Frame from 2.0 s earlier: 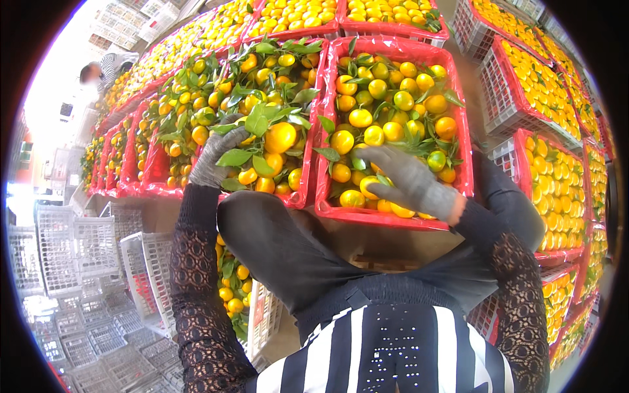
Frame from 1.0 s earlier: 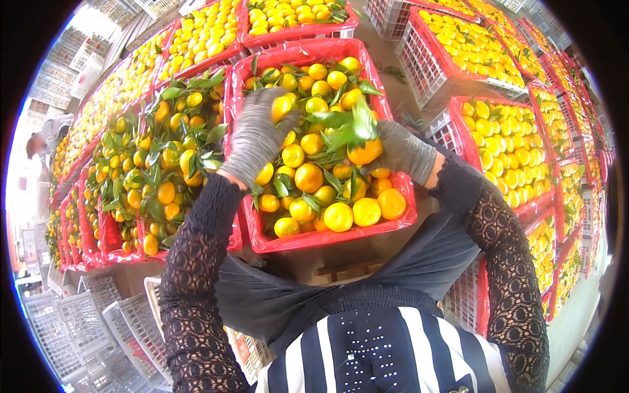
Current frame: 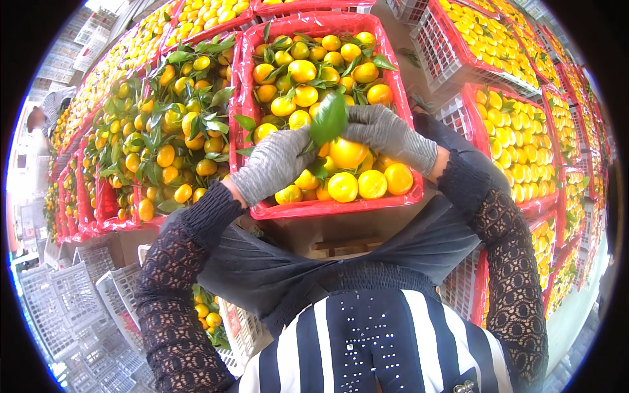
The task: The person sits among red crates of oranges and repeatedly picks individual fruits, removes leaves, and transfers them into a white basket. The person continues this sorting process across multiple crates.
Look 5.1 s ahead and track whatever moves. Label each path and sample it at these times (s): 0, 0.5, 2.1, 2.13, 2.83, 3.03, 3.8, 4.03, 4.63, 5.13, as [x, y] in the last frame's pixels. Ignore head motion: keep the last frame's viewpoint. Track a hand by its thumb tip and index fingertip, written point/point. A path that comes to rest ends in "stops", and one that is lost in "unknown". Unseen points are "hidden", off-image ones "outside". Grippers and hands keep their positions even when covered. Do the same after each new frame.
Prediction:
large orange with leafy stem: [348, 152] [350, 162] [316, 191] [317, 192] [314, 192] [314, 193] [313, 190] [312, 191] [314, 190] [322, 190]
yellow-orange citrus: [302, 72] [302, 72] [302, 72] [302, 72] [308, 69] [310, 81] [321, 167] stops
left hand: [313, 156]/[313, 136] [296, 154]/[292, 143] [282, 197]/[289, 185] [282, 198]/[289, 186] [314, 72]/[306, 54] [307, 94]/[303, 68] [293, 146]/[310, 126] [296, 132]/[311, 117] [286, 178]/[288, 152] [305, 178]/[296, 174]
right hand: [337, 130]/[331, 127] [326, 153]/[317, 144] [319, 202]/[305, 180] [319, 201]/[306, 180] [318, 201]/[305, 181] [319, 201]/[307, 180] [319, 200]/[309, 179] [319, 201]/[309, 180] [318, 201]/[308, 180] [325, 199]/[318, 180]

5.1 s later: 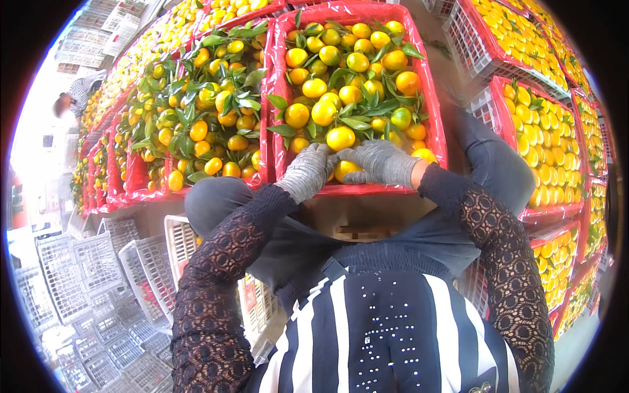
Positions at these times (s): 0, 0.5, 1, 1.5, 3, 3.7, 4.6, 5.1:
yellow-orange citrus: [340, 139] [340, 139] [339, 128] [342, 131] hidden [295, 165] stops
yellow orange with leaves: hidden hidden hidden hidden hidden hidden [431, 100] [463, 99]
left hand: [332, 158]/[324, 155] [323, 168]/[314, 162] [331, 134]/[325, 120] [333, 145]/[324, 119] [306, 145]/[303, 142] [318, 67]/[314, 54] [401, 116]/[403, 94] [406, 131]/[413, 119]
right hand: [350, 179]/[345, 160] [329, 175]/[327, 154] [321, 178]/[331, 166] [321, 179]/[320, 162] [319, 172]/[325, 160] [401, 117]/[400, 108] [421, 112]/[427, 86] [476, 87]/[459, 86]

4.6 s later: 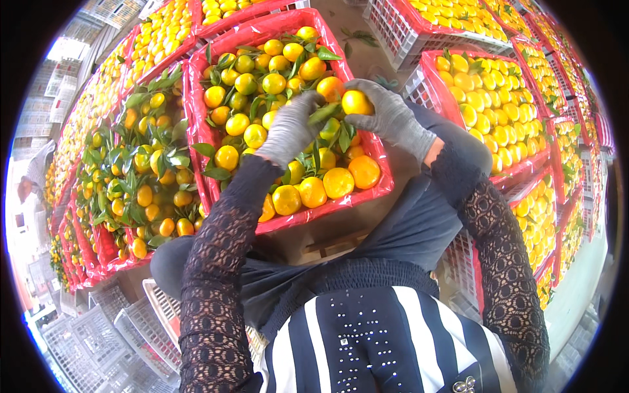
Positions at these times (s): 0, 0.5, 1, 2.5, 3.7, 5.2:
yellow orange with leaves: [356, 103] [391, 89] [365, 114] [357, 147] [358, 143] [349, 142]
large yellow orange with leaves: hidden hidden hidden hidden [137, 186] [335, 97]
left hand: [329, 128]/[327, 104] [341, 139]/[345, 124] [336, 143]/[351, 128] [273, 198]/[273, 189] [128, 189]/[129, 176] [305, 116]/[313, 107]
right hand: [347, 119]/[348, 89] [403, 72]/[384, 76] [361, 126]/[358, 117] [334, 134]/[337, 129] [364, 150]/[350, 126] [339, 75]/[317, 89]

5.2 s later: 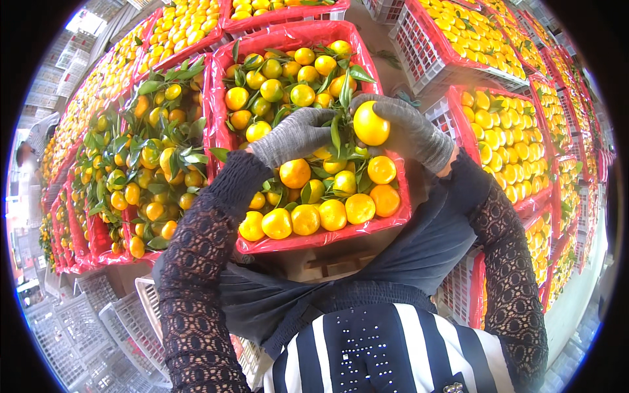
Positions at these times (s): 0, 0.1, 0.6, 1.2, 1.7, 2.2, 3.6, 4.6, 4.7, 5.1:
deep-colored orange: [295, 173] [295, 173] [295, 173] [295, 173] [295, 173] [295, 173] [295, 173] [302, 185] stops
large yellow orange with leaves: [371, 123] [378, 143] [391, 99] [385, 142] [380, 171] [353, 178] hidden hidden hidden hidden
golden orange: hidden hidden hidden [277, 129] [346, 169] hidden [329, 182] [329, 185] [328, 185] hidden
left hand: [337, 137]/[344, 128] [323, 150]/[334, 138] [273, 79]/[263, 56] [287, 141]/[282, 115] [348, 173]/[346, 142] [365, 177]/[354, 162] [332, 187]/[331, 172] [309, 182]/[303, 170] [308, 182]/[302, 171] [257, 177]/[255, 170]
right hand: [384, 104]/[354, 112] [388, 130]/[356, 130] [399, 80]/[377, 90] [354, 192]/[349, 182] [378, 179]/[368, 157] [372, 187]/[354, 158] [341, 196]/[330, 166] [337, 198]/[320, 173] [338, 197]/[322, 173] [312, 200]/[296, 173]

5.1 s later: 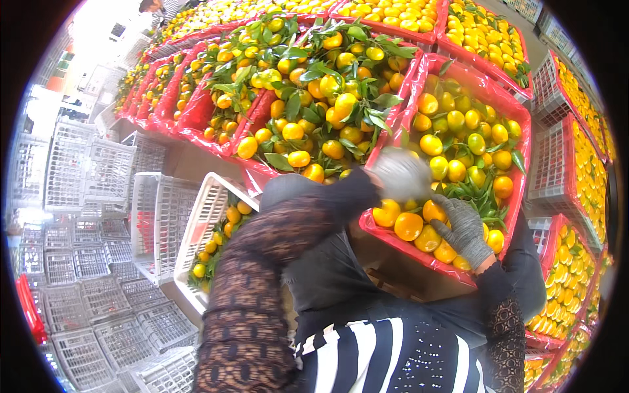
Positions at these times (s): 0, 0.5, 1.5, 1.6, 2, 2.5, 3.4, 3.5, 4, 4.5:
round orange: hidden [290, 103] [417, 199] stops
orange with broad leaves: hidden hidden hidden hidden hidden [400, 174] [399, 189] stops
bright yellow orange: hidden hidden hidden hidden hidden hidden hidden hidden [417, 129] [497, 215]
left hand: [418, 178]/[415, 170] [307, 118]/[294, 97] [409, 198]/[407, 185] [406, 198]/[406, 188] [311, 91]/[317, 75] [386, 185]/[394, 158] [401, 166]/[403, 159] [415, 143]/[410, 133] [408, 118]/[413, 112] [498, 216]/[496, 206]
right hand: [434, 225]/[438, 197] [433, 222]/[435, 194] [415, 211]/[421, 186] [412, 211]/[417, 185] [416, 214]/[420, 186] [414, 211]/[413, 185] [395, 217]/[413, 184] [397, 217]/[412, 183] [469, 181]/[468, 165] [495, 226]/[506, 201]

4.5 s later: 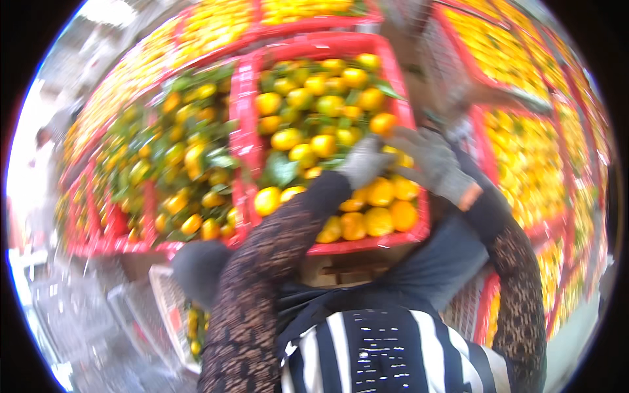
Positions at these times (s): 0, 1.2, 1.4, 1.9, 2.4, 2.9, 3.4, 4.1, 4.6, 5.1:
yellow-orange citrus: hidden [174, 97] [201, 101] stops
golden orange: hidden hidden [206, 171] [364, 155] [371, 163] [371, 164] [376, 161] [380, 164] [381, 162] [375, 164]
left hand: [398, 158]/[393, 147] [193, 144]/[193, 132] [204, 179]/[208, 157] [357, 164]/[373, 137] [344, 143]/[358, 125] [210, 117]/[198, 104] [376, 163]/[366, 150] [185, 202]/[183, 199] [185, 197]/[176, 178] [201, 234]/[208, 219]
right hand: [401, 169]/[396, 139] [403, 170]/[396, 144] [402, 172]/[393, 144] [396, 172]/[389, 149] [369, 175]/[372, 149] [372, 174]/[370, 149] [389, 173]/[377, 140] [385, 174]/[372, 150] [382, 169]/[373, 147] [379, 176]/[366, 149]

